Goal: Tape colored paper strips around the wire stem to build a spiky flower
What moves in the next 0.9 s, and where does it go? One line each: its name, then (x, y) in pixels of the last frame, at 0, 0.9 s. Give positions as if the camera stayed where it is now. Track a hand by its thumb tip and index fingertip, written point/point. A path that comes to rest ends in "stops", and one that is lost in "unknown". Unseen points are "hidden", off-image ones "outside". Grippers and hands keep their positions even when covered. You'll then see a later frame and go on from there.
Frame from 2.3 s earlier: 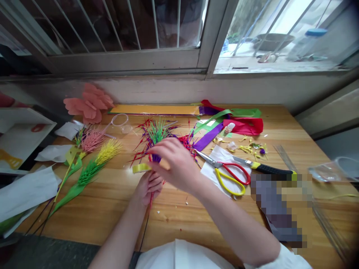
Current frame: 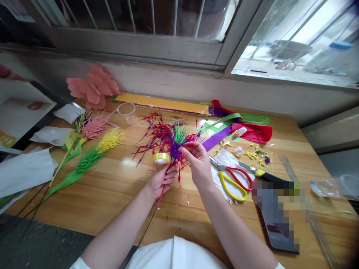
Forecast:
thin red twisted paper strip: (187, 145) (179, 152)
right hand: (182, 148)/(187, 145) (174, 154)/(178, 148)

